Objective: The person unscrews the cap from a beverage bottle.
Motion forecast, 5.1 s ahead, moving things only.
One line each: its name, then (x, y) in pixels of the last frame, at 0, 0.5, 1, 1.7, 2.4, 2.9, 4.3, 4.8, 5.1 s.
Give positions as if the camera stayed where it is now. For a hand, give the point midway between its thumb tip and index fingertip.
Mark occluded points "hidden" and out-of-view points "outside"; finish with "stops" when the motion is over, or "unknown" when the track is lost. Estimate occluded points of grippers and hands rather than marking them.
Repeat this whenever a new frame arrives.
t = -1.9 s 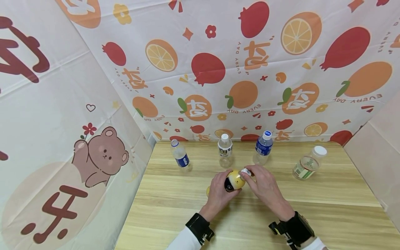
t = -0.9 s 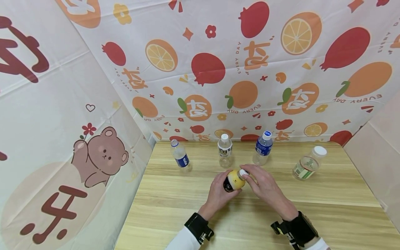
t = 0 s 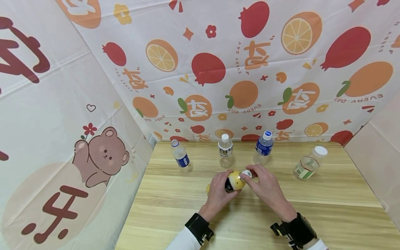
yellow juice bottle with black label: (228, 183) (228, 183) (229, 183) (228, 183) (228, 183) (226, 182) (226, 183) (221, 182) (220, 181)
left hand: (236, 184) (236, 183) (236, 183) (235, 183) (235, 184) (234, 183) (233, 183) (226, 181) (223, 181)

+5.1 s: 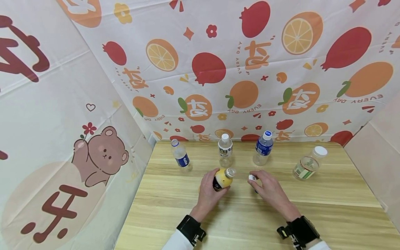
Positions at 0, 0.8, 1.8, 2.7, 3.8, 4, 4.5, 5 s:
yellow juice bottle with black label: (219, 181) (216, 182) (215, 182) (205, 169) (206, 158) stops
white juice bottle cap: (252, 178) (248, 185) (249, 189) stops
left hand: (223, 181) (219, 182) (218, 182) (206, 167) (205, 154) (205, 155) (201, 164) (200, 176)
right hand: (249, 180) (245, 189) (247, 194) (246, 190) (248, 188) (248, 188) (246, 182) (240, 166)

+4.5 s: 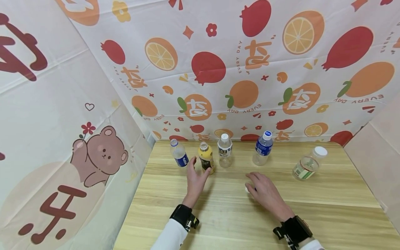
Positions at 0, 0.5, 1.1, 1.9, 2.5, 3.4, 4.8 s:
clear bottle with white and black label: (225, 151) (225, 151) (225, 151) (225, 151) (226, 151) (240, 156) (242, 167)
white water bottle cap: (224, 137) (224, 137) (224, 137) (224, 138) (227, 138) (245, 142) (250, 157)
left hand: (200, 164) (200, 176) (196, 186) (196, 188) (197, 188) (213, 191) (233, 172)
right hand: (246, 182) (240, 166) (231, 152) (221, 143) (223, 145) (238, 150) (243, 165)

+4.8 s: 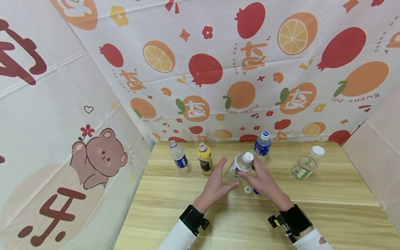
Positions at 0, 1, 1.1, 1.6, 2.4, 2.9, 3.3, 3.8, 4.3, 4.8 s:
clear bottle with white and black label: (240, 167) (235, 173) (235, 173) (232, 174) (231, 179) (231, 180) (230, 181) (229, 183) stops
white water bottle cap: (248, 157) (244, 165) (243, 165) (243, 164) (247, 169) (246, 170) (245, 171) (244, 173) stops
left hand: (231, 172) (235, 174) (235, 175) (233, 176) (232, 182) (231, 184) (230, 184) (231, 186) stops
right hand: (240, 165) (236, 170) (236, 170) (242, 165) (244, 169) (243, 173) (242, 173) stops

